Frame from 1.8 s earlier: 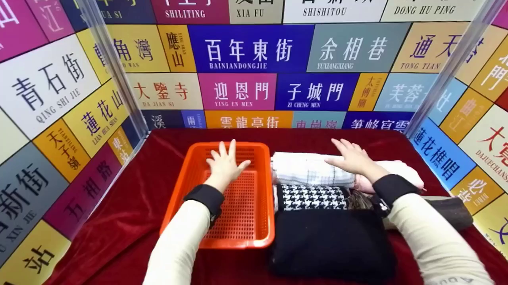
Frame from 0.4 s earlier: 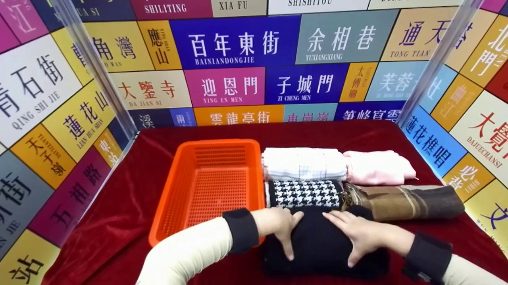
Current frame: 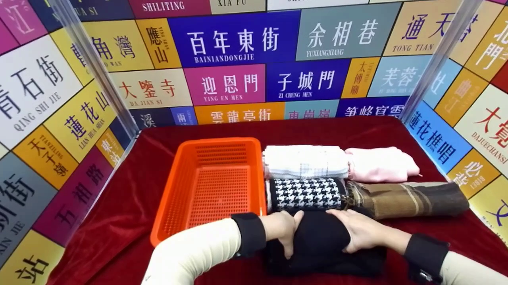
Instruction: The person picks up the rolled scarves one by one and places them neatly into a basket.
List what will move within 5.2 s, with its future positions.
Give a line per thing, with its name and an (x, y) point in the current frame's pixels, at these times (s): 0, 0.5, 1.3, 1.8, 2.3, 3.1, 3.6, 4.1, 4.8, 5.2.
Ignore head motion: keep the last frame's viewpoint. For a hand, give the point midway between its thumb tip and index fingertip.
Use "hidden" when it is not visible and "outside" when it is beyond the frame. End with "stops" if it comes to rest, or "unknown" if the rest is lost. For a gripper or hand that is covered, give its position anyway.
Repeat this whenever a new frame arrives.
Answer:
black scarf: (324, 239) (322, 237) (348, 214) (317, 161) (234, 137) (219, 154) (220, 158) (217, 154) (216, 157) (215, 162)
left hand: (300, 230) (298, 229) (321, 205) (292, 152) (218, 129) (204, 146) (204, 151) (202, 146) (200, 151) (201, 154)
right hand: (339, 227) (340, 224) (364, 201) (341, 151) (258, 127) (241, 143) (240, 150) (240, 144) (236, 152) (236, 159)

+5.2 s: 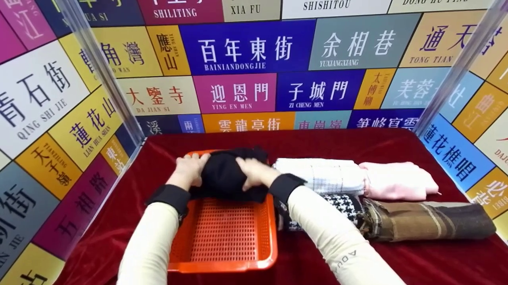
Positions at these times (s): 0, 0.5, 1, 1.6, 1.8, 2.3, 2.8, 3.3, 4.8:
black scarf: (225, 175) (226, 181) (226, 182) (228, 188) stops
black and white houndstooth scarf: (324, 211) (324, 211) (324, 211) (324, 211) (324, 211) (324, 211) (344, 233) (335, 225) (329, 207)
left hand: (210, 166) (213, 175) (213, 174) (206, 129) (228, 138) (299, 178) (309, 205) (298, 211) (300, 193)
right hand: (246, 172) (246, 175) (247, 173) (337, 132) (358, 148) (348, 188) (337, 206) (336, 208) (340, 190)

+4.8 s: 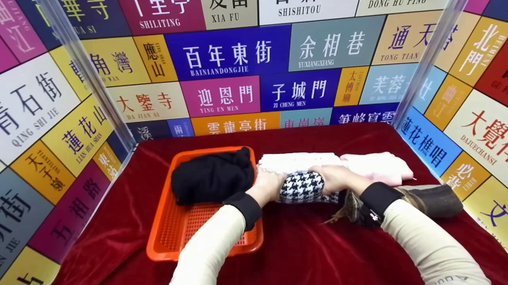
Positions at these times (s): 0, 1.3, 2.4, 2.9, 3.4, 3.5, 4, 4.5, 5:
black and white houndstooth scarf: (302, 188) (208, 186) (205, 210) (205, 213) (212, 210) stops
brown plaid scarf: (410, 202) (410, 202) (410, 202) (410, 202) (410, 202) (410, 202) (410, 202) (410, 202) (395, 205)
left hand: (285, 185) (189, 181) (196, 202) unknown
right hand: (320, 179) (235, 173) (227, 201) (228, 204) (231, 184) (244, 167) (373, 154) (419, 196) (415, 200)

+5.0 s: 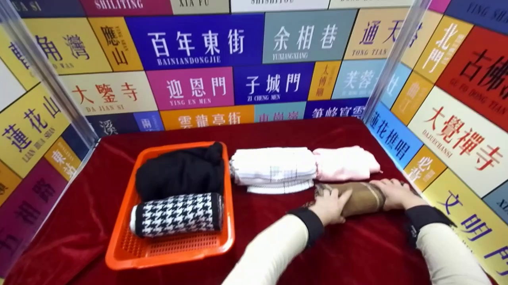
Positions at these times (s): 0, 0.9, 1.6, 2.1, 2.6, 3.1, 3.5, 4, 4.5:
brown plaid scarf: (363, 198) (362, 194) (346, 158) (261, 164) (171, 213) (157, 232) (164, 236) (169, 237) (157, 232)
left hand: (353, 199) (340, 194) (312, 159) (226, 162) (144, 206) (135, 224) (148, 232) (160, 232) (176, 217)
right hand: (381, 192) (377, 187) (366, 157) (289, 157) (220, 193) (202, 218) (203, 224) (200, 229) (225, 192)

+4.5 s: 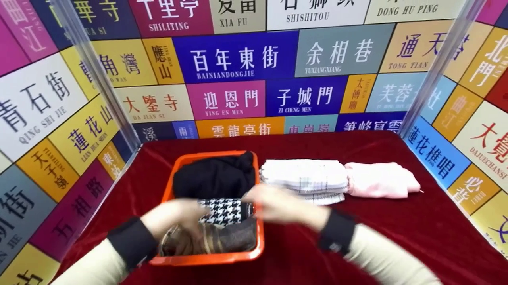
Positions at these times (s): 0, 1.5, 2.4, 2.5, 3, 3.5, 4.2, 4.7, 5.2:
white checked scarf: (304, 179) (306, 184) (307, 173) (306, 163) (257, 139) (204, 164) (211, 169) stops
left hand: (209, 221) (291, 164) (286, 161) (284, 153) (237, 123) (187, 147) (195, 162) (194, 160) (201, 156)
right hand: (255, 202) (327, 178) (328, 162) (327, 153) (288, 123) (233, 145) (238, 158) (240, 157) (252, 144)

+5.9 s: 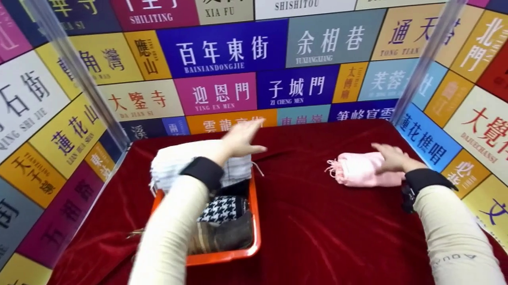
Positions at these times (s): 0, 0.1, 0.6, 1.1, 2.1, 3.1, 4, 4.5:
pink scarf: (370, 169) (370, 169) (373, 162) (365, 156) (300, 221) (307, 221) (295, 220) (267, 197)
left hand: (270, 131) (286, 137) (292, 154) (288, 152) (296, 198) (289, 216) (287, 201) (267, 174)
right hand: (375, 155) (381, 162) (371, 163) (366, 159) (308, 216) (316, 216) (322, 201) (302, 173)

